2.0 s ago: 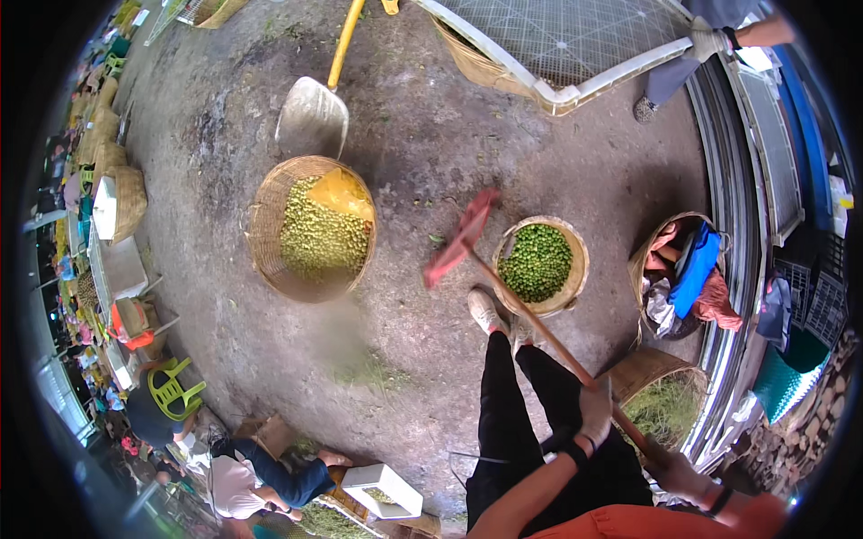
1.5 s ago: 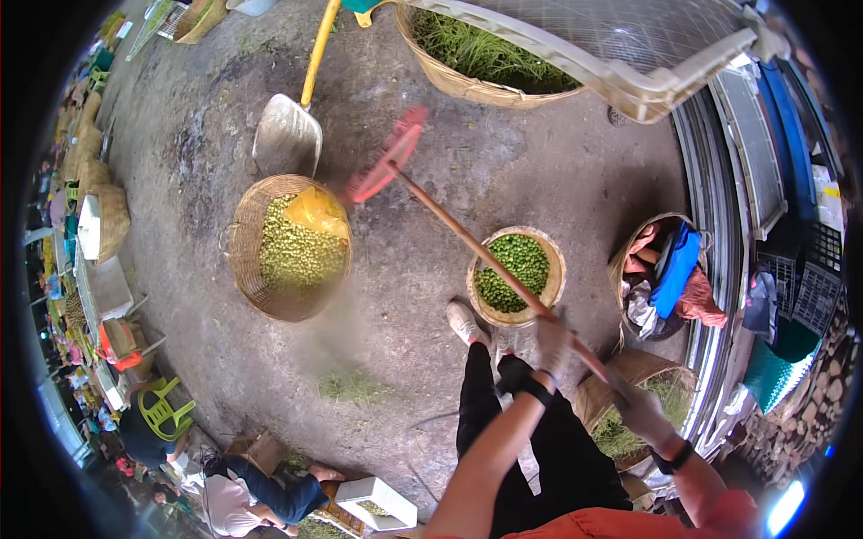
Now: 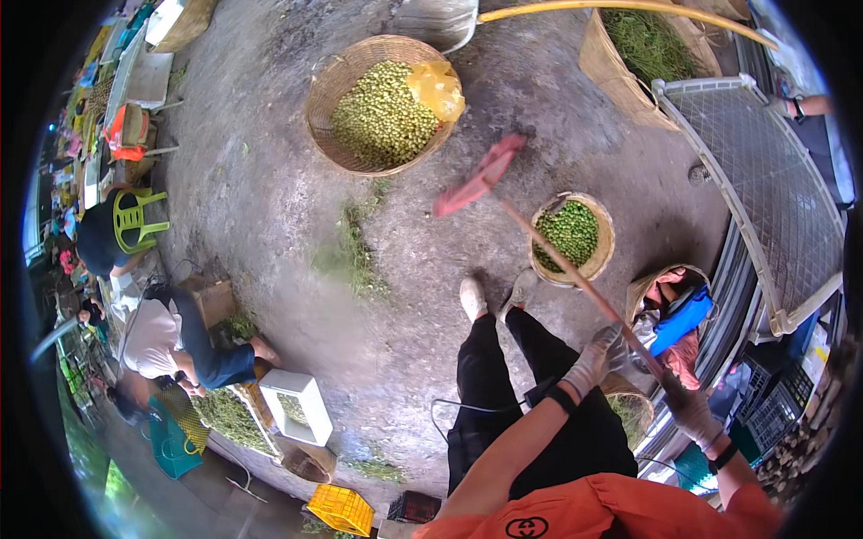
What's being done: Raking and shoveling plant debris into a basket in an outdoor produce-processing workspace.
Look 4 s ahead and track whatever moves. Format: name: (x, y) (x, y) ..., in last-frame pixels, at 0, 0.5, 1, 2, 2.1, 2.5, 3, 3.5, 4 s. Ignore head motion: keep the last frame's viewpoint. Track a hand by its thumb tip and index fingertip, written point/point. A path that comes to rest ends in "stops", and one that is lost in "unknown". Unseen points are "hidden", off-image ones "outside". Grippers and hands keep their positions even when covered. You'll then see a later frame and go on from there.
red push broom with wooden handle: (556, 256) (477, 296) (427, 366) (377, 305) (384, 317) (428, 371) (428, 388) (427, 428) (372, 404)
pile of green plant stems: (356, 249) (356, 249) (356, 249) (298, 192) stops
left hand: (614, 323)/(615, 329) (553, 352)/(553, 355) (492, 415)/(490, 415) (422, 319)/(423, 327) (445, 361)/(446, 364) (480, 427)/(480, 429) (475, 421)/(474, 422) (483, 455)/(484, 456) (431, 437)/(431, 438)
right hand: (670, 395)/(668, 369) (593, 425)/(592, 401) (510, 476)/(508, 459) (457, 397)/(451, 373) (478, 433)/(477, 410) (499, 492)/(508, 473) (500, 492)/(502, 481) (499, 508)/(500, 502) (457, 497)/(456, 488)

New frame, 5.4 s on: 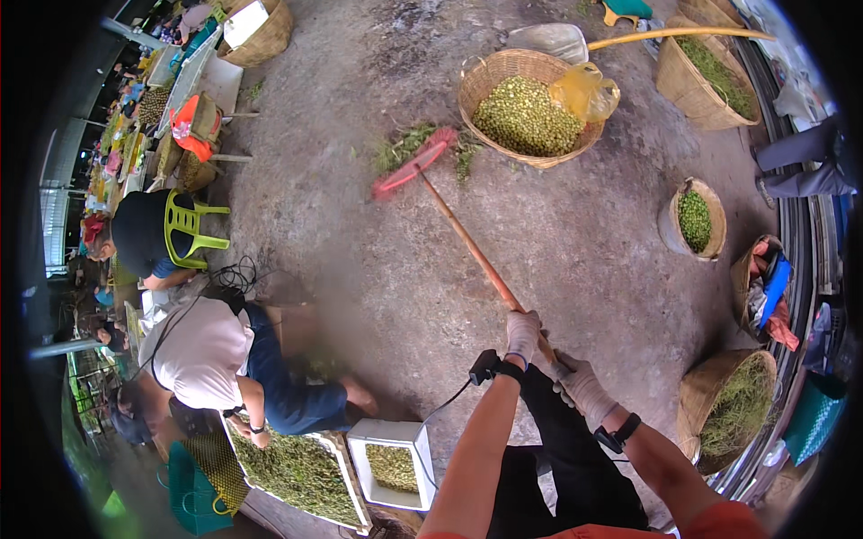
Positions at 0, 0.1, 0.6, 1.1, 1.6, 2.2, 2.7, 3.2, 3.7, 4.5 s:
red push broom with wooden handle: (477, 256) (478, 229) (519, 284) (507, 216) (451, 144) (419, 222) (361, 81) (294, 121) (311, 11) (321, 2)
pile of green plant stems: (405, 146) (399, 128) (403, 110) (447, 93) (409, 67) (417, 78) stops
left hand: (538, 312)/(534, 317) (542, 298)/(537, 306) (600, 389)/(598, 393) (528, 300)/(519, 304) (484, 206)/(484, 211) (524, 192)/(528, 196) (426, 60)/(431, 63) (355, 123)/(356, 124) (368, 11)/(373, 10) (363, 5)/(367, 5)
right hand: (561, 368)/(557, 359) (569, 359)/(565, 345) (614, 427)/(612, 420) (546, 332)/(543, 329) (473, 218)/(480, 223) (584, 120)/(532, 115) outside (327, 5)/(323, 14) outside outside

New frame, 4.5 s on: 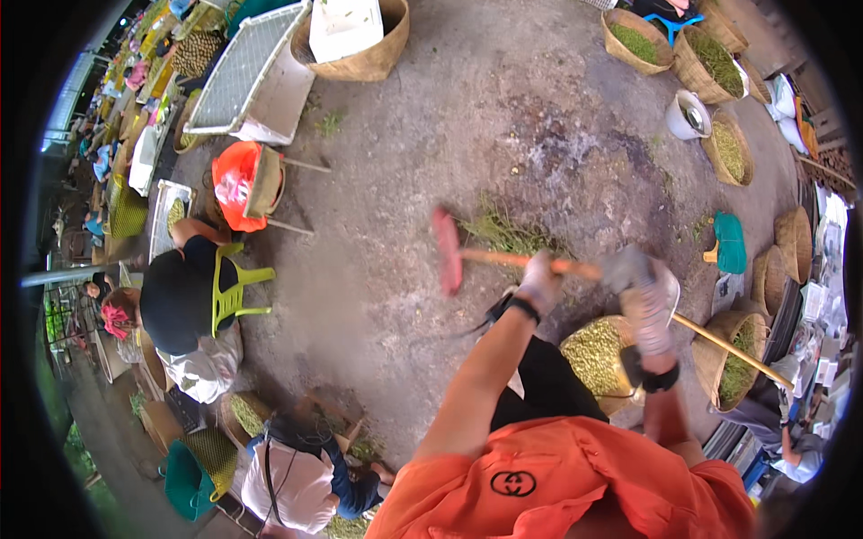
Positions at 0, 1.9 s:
red push broom with wooden handle: (515, 260) (513, 89)
left hand: (548, 257)/(552, 260) (530, 144)/(529, 143)
right hand: (619, 273)/(628, 265) (587, 67)/(571, 83)

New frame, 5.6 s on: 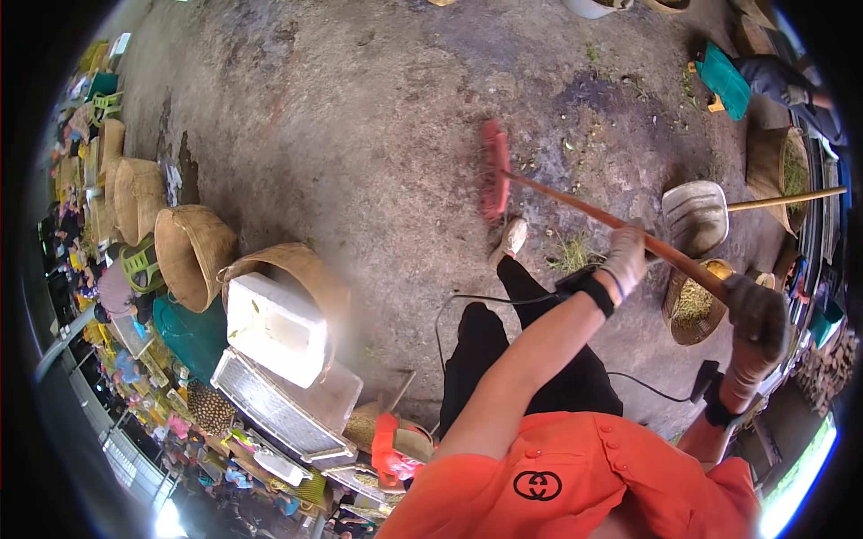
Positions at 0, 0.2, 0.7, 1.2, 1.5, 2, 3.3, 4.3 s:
red push broom with wooden handle: (593, 213) (631, 224) (635, 224) (668, 141) (695, 155) (685, 52) (760, 168) (632, 113)
left hand: (640, 226)/(637, 227) (677, 241)/(677, 247) (652, 237)/(649, 240) (670, 179)/(661, 175) (686, 208)/(680, 208) (671, 105)/(659, 101) (724, 211)/(715, 206) (622, 133)/(615, 133)
right hand: (777, 304)/(755, 332) (808, 343)/(791, 370) (774, 321)/(753, 345) (791, 285)/(764, 298) (811, 271)/(792, 281) (793, 174)/(773, 170) (830, 283)/(824, 273) (630, 193)/(627, 193)

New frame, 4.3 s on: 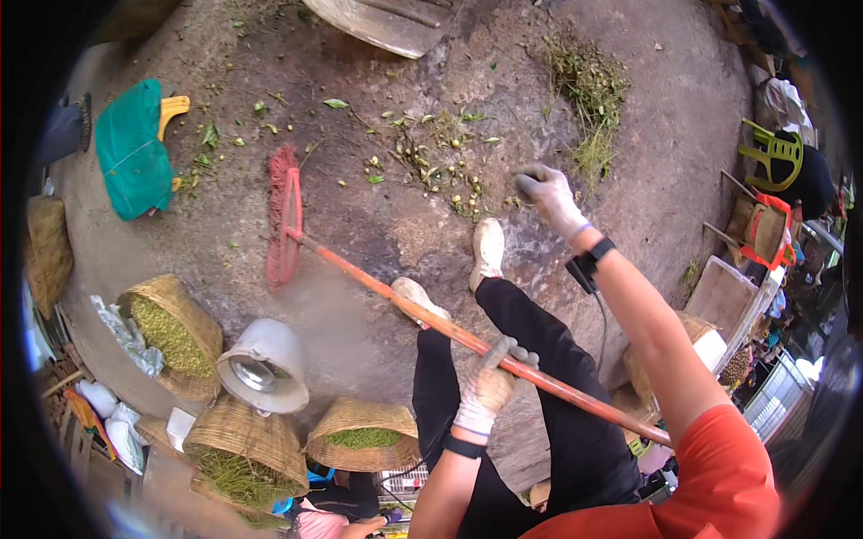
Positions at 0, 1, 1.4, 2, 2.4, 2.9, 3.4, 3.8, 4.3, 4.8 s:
red push broom with wooden handle: (431, 319) (408, 282) (421, 296) (435, 292) (437, 301) (435, 298) (423, 285) (454, 298) (476, 302) (450, 347)
green sprig with small fruits: hidden (486, 152) (495, 209) (516, 300) (504, 307) (494, 308) (491, 296) hidden hidden hidden
left hand: (502, 344)/(509, 348) (540, 308)/(544, 315) (534, 319)/(533, 313) (504, 305)/(507, 298) (519, 340)/(520, 311) (518, 340)/(516, 308) (507, 306)/(505, 300) (509, 303)/(504, 296) (543, 304)/(551, 312) (524, 312)/(537, 318)
right hand: (512, 181)/(510, 181) (489, 153)/(484, 147) (507, 220)/(502, 216) (527, 324)/(531, 316) (540, 291)/(539, 291) (493, 284)/(488, 288) (513, 233)/(509, 238) (666, 108)/(634, 83) (691, 446)/(690, 404) (738, 473)/(742, 437)

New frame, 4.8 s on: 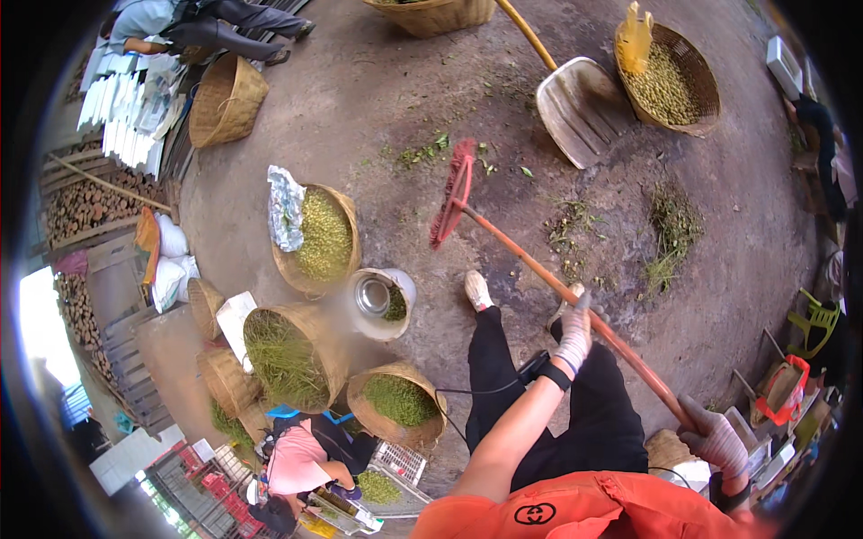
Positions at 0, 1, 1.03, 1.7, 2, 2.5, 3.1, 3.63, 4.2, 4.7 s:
red push broom with wooden handle: (553, 280) (344, 184) (330, 178) (213, 143) (247, 123) (238, 117) (280, 88) (310, 74) (286, 36) outside
left hand: (583, 291)/(587, 302) (448, 177)/(463, 193) (425, 166)/(441, 183) (253, 126)/(260, 128) (292, 114)/(297, 118) (272, 100)/(277, 104) (319, 74)/(321, 86) (341, 95)/(343, 105) (322, 49)/(322, 61) (297, 19)/(308, 35)
right hand: (687, 434)/(687, 396) (409, 309)/(397, 241) (386, 286)/(375, 226) (212, 142)/(215, 134) (236, 117)/(242, 109) (223, 94)/(234, 86) (192, 78)/(226, 63) (257, 110)/(284, 99) (236, 64)/(262, 49) (288, 3)/(301, 0)

